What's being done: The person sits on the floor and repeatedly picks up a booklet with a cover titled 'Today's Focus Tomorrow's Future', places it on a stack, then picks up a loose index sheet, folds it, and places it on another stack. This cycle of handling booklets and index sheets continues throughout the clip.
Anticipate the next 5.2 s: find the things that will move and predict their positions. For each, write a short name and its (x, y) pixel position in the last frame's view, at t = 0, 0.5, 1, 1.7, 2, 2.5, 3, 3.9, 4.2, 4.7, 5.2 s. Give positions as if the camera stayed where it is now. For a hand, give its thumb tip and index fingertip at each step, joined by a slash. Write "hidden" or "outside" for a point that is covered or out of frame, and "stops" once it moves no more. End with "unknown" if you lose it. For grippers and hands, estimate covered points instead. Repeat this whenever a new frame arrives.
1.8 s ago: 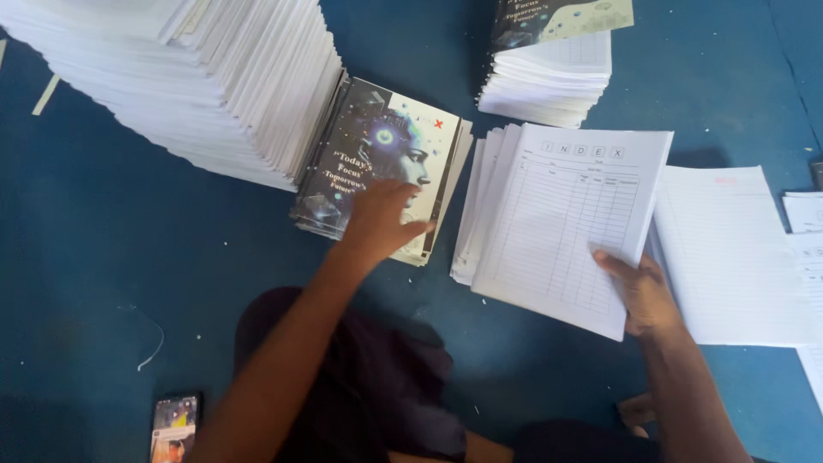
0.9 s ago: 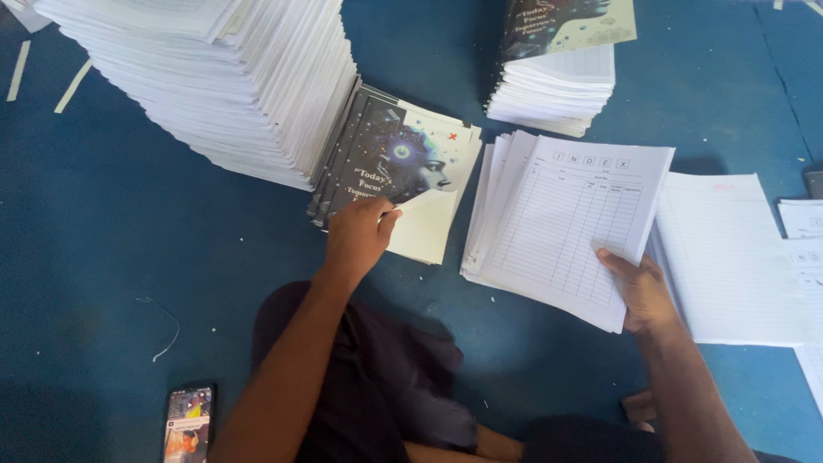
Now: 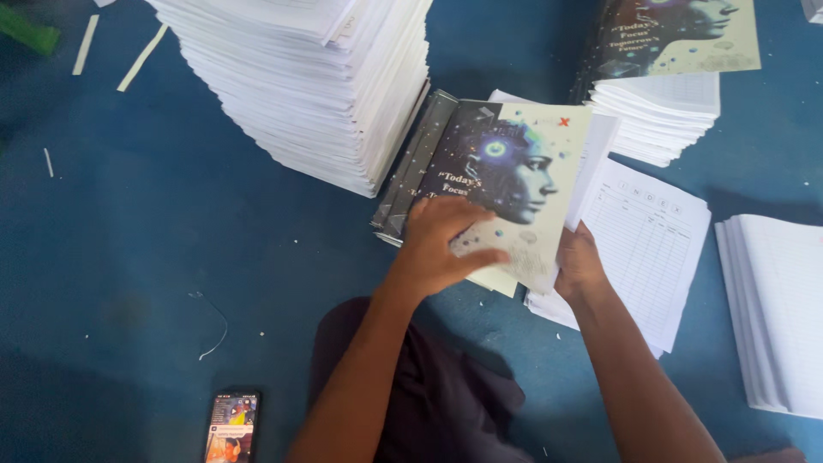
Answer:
printed notebook cover: (502, 190) (501, 193) (519, 202) (523, 202) (522, 204) (533, 194) (544, 192) (528, 166) (597, 72) outside (670, 32)
left hand: (498, 260)/(486, 221) (439, 202)/(419, 159) (454, 206)/(437, 160) (456, 205)/(438, 158) (457, 204)/(438, 158) (469, 206)/(475, 192) (485, 215)/(485, 193) (480, 194)/(475, 174) (478, 188)/(482, 177) (472, 190)/(484, 189) (473, 191)/(485, 190)
right hand: (547, 215)/(540, 203) (565, 220)/(555, 205) (574, 228)/(568, 212) (567, 242)/(562, 227) (568, 242)/(562, 229) (578, 240)/(573, 228) (580, 242)/(580, 206) (572, 244)/(574, 223) (640, 155)/(640, 134) (734, 29)/(737, 21) (693, 87)/(696, 86)

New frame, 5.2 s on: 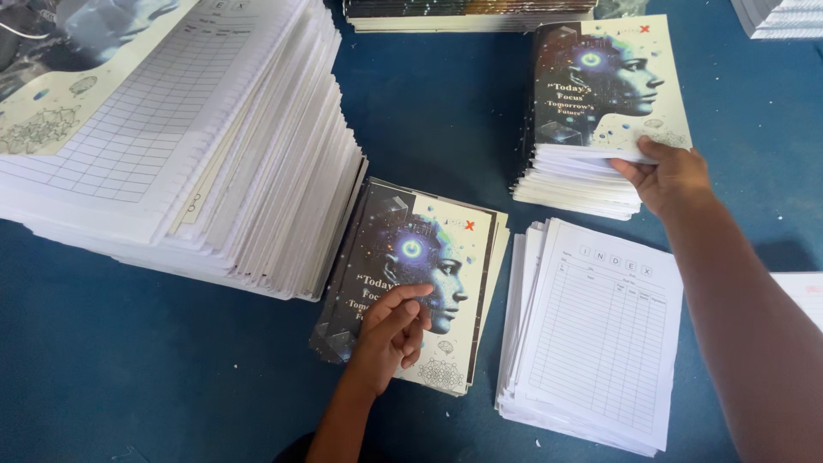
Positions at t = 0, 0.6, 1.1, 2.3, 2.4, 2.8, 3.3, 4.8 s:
folded bundle of lined pages: (813, 409) (813, 409) (813, 409) outside outside outside (807, 398) outside
left hand: (413, 302)/(431, 290) (414, 305)/(432, 293) (413, 303)/(431, 294) (450, 353)/(458, 336) (478, 368)/(490, 350) (696, 385)/(698, 395) (747, 417)/(728, 398) (585, 393)/(582, 389)
right hand: (642, 136)/(646, 131) (625, 149)/(663, 153) (690, 144)/(730, 149) (752, 406)/(780, 381) (740, 401)/(771, 378) (712, 405)/(749, 384) (799, 396)/outside outside

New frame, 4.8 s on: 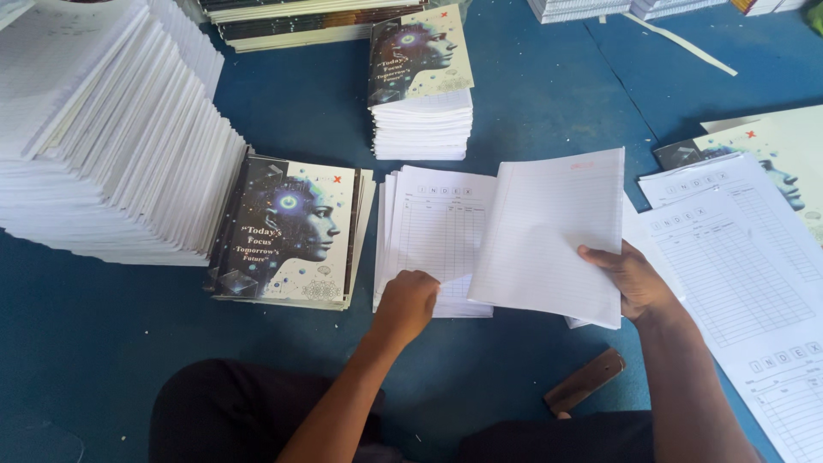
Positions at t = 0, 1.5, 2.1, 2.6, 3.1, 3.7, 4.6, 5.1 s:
folded bundle of lined pages: (553, 238) (510, 239) (500, 241) (491, 243) (488, 238) (482, 245) (462, 256) (460, 258)
folded index sheet: (440, 238) (417, 229) (416, 278) (422, 281) (437, 276) stops
left hand: (437, 291)/(435, 289) (402, 261)/(412, 253) (415, 269)/(401, 251) (439, 283)/(421, 254) (424, 268)/(397, 228) (395, 253)/(401, 239) (388, 244)/(385, 224) (384, 240)/(382, 220)
right hand: (581, 251)/(583, 238) (527, 252)/(540, 242) (505, 256)/(523, 244) (494, 261)/(511, 246) (491, 260)/(505, 243) (490, 264)/(497, 251) (480, 280)/(486, 262) (478, 285)/(490, 266)

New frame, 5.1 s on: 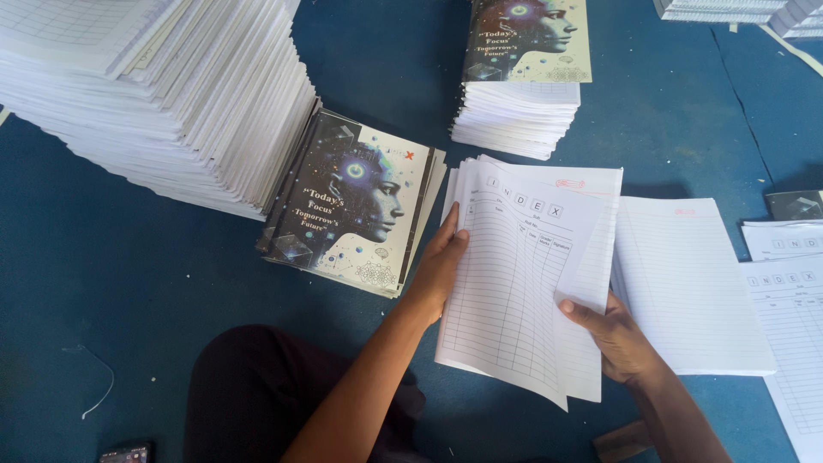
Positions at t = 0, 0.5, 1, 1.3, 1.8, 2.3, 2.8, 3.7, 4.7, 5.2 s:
folded index sheet: (514, 286) (521, 283) (532, 285) (533, 284) (544, 279) (539, 291) (569, 285) (530, 283) (454, 213) hidden
printed notebook cover: (350, 201) (350, 201) (350, 201) (350, 201) (350, 201) (350, 201) (353, 200) (365, 206) (390, 195) (418, 215)
left hand: (464, 234)/(461, 209) (470, 236)/(468, 216) (482, 253)/(490, 255) (488, 259)/(491, 253) (499, 244)/(511, 233) (487, 237)/(496, 246) (365, 301)/(375, 244) (365, 233)/(352, 237) (321, 214)/(296, 194) (327, 212)/(320, 176)
right hand: (559, 307)/(566, 283) (562, 308)/(571, 285) (569, 309)/(579, 289) (556, 311)/(568, 294) (652, 277)/(580, 284) (568, 321)/(567, 296) (584, 315)/(601, 290) (547, 310)/(556, 281) (449, 235)/(446, 209) (473, 251)/(466, 219)

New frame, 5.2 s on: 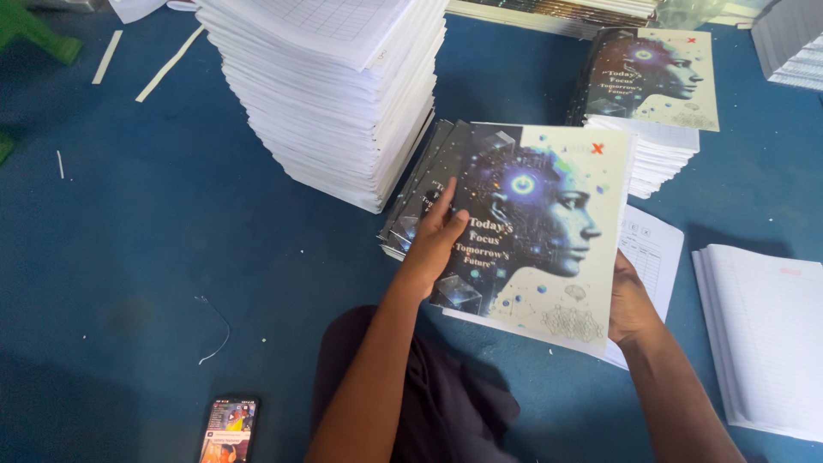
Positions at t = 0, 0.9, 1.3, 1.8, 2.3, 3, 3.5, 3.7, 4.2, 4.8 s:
printed notebook cover: (531, 229) (547, 237) (547, 237) (547, 222) (545, 224) (534, 215) (538, 216) (554, 208) (694, 76) (679, 59)
left hand: (468, 212)/(454, 180) (479, 214)/(468, 183) (482, 218)/(468, 186) (484, 216)/(468, 189) (489, 223)/(491, 223) (483, 220)/(480, 208) (489, 220)/(486, 208) (488, 210)/(494, 207) (483, 209)/(497, 207) (490, 220)/(506, 224)
right hand: (583, 270)/(576, 239) (590, 265)/(580, 250) (585, 269)/(577, 258) (586, 258)/(579, 248) (588, 262)/(579, 257) (627, 261)/(601, 253) (570, 292)/(572, 274) (591, 286)/(591, 267) (712, 156)/(715, 139) (700, 109)/(703, 101)

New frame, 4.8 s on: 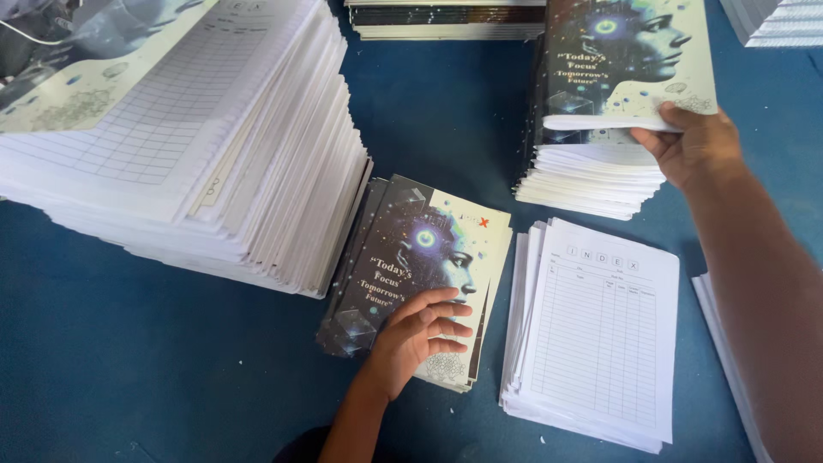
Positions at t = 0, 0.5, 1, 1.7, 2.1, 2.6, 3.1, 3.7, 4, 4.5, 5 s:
printed notebook cover: (628, 54) (609, 79) (606, 82) (610, 69) stops
folded index sheet: (602, 329) (602, 329) (602, 329) (602, 329) (602, 329) (622, 346) (633, 367) (597, 349) (581, 337) stops
left hand: (427, 308)/(456, 294) (426, 309)/(455, 294) (428, 307)/(456, 295) (485, 356)/(493, 331) (532, 414)/(540, 371) (539, 438)/(548, 388) (598, 426)/(566, 373) (504, 351)/(501, 343) (479, 369)/(474, 370) (465, 365)/(427, 358) (630, 396)/(623, 390)
right hand: (667, 104)/(670, 91) (643, 130)/(654, 126) (642, 136)/(699, 136) (660, 294)/(683, 277) (645, 395)/(677, 391) (670, 393)/(672, 395) (645, 394)/(654, 406) (680, 391)/(687, 403) (688, 399)/(704, 414) (749, 429)/(791, 405) (746, 426)/(782, 409)

